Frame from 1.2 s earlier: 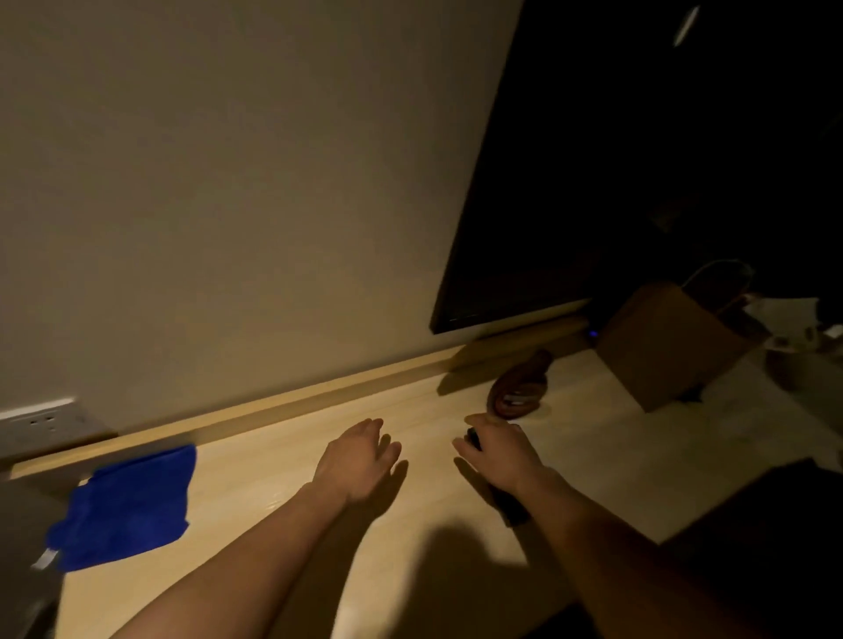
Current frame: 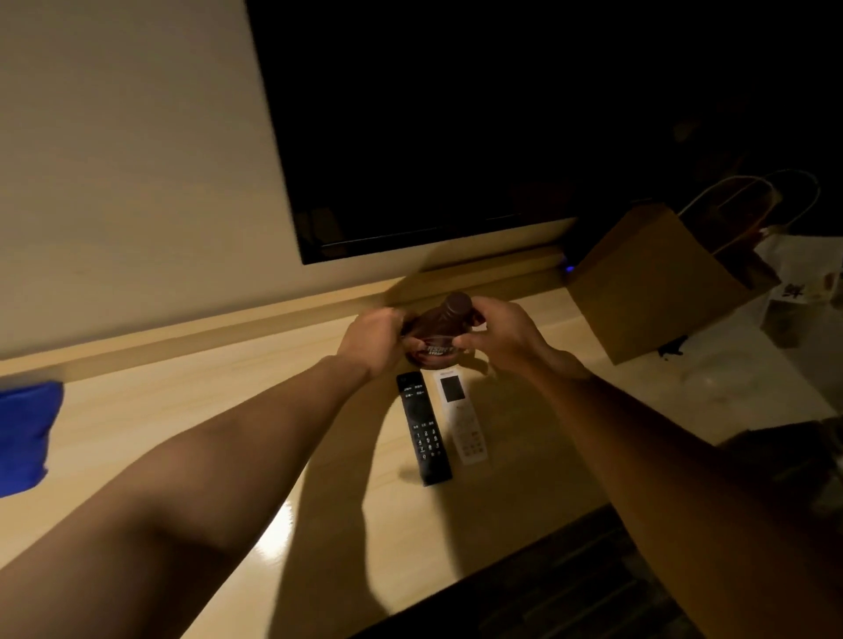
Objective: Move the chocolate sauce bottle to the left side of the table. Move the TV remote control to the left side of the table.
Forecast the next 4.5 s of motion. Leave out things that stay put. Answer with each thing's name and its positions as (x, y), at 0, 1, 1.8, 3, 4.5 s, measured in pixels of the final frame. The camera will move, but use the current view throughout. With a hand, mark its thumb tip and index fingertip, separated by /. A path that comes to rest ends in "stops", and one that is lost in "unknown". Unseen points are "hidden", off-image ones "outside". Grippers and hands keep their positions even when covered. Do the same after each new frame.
brown Hershey's chocolate sauce bottle: (437, 335) (38, 381) (15, 374) (32, 372) (32, 372)
black TV remote control: (423, 427) (423, 427) (423, 427) (417, 428) (51, 486)
left hand: (421, 340)/(414, 319) (36, 398)/(37, 369) outside (234, 570)/(185, 533) (18, 625)/outside
right hand: (456, 339)/(454, 313) (65, 379)/(69, 347) (35, 373)/(42, 334) (411, 453)/(437, 436) (55, 498)/(79, 492)

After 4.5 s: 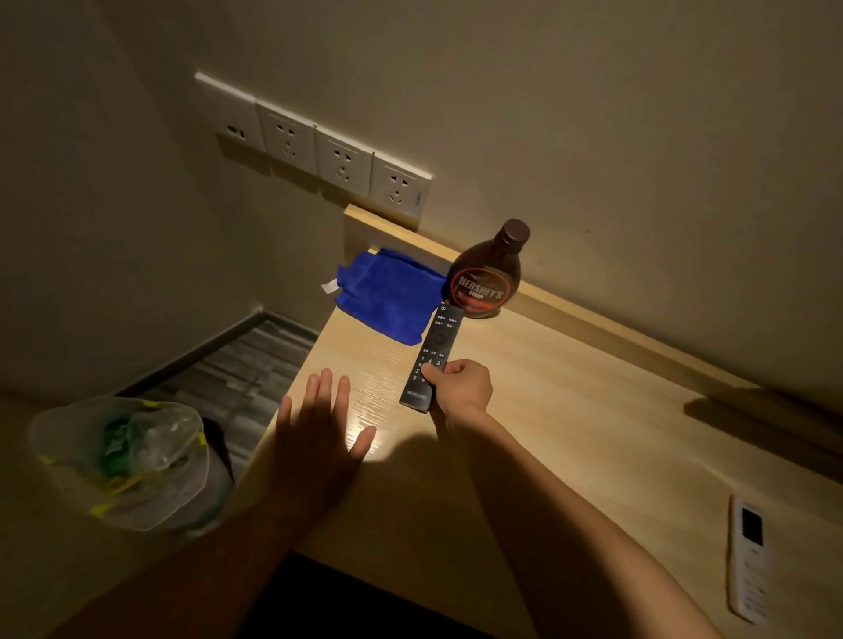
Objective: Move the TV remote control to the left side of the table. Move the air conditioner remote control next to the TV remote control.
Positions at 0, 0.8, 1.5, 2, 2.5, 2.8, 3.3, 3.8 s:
white air conditioner remote control: (748, 559) (748, 559) (747, 555) (746, 560) (631, 482) (524, 411) (461, 366) (460, 360)
left hand: (365, 432)/(336, 393) (407, 446)/(381, 394) (570, 534)/(533, 472) (570, 535)/(536, 473) (546, 502)/(518, 474) (432, 445)/(397, 412) (401, 444)/(350, 407) (399, 444)/(350, 407)
right hand: (427, 365)/(442, 373) (488, 390)/(500, 388) (745, 563)/(763, 582) (726, 572)/(753, 589) (619, 493)/(634, 506) (510, 422)/(529, 434) (453, 373)/(474, 389) (454, 368)/(475, 375)

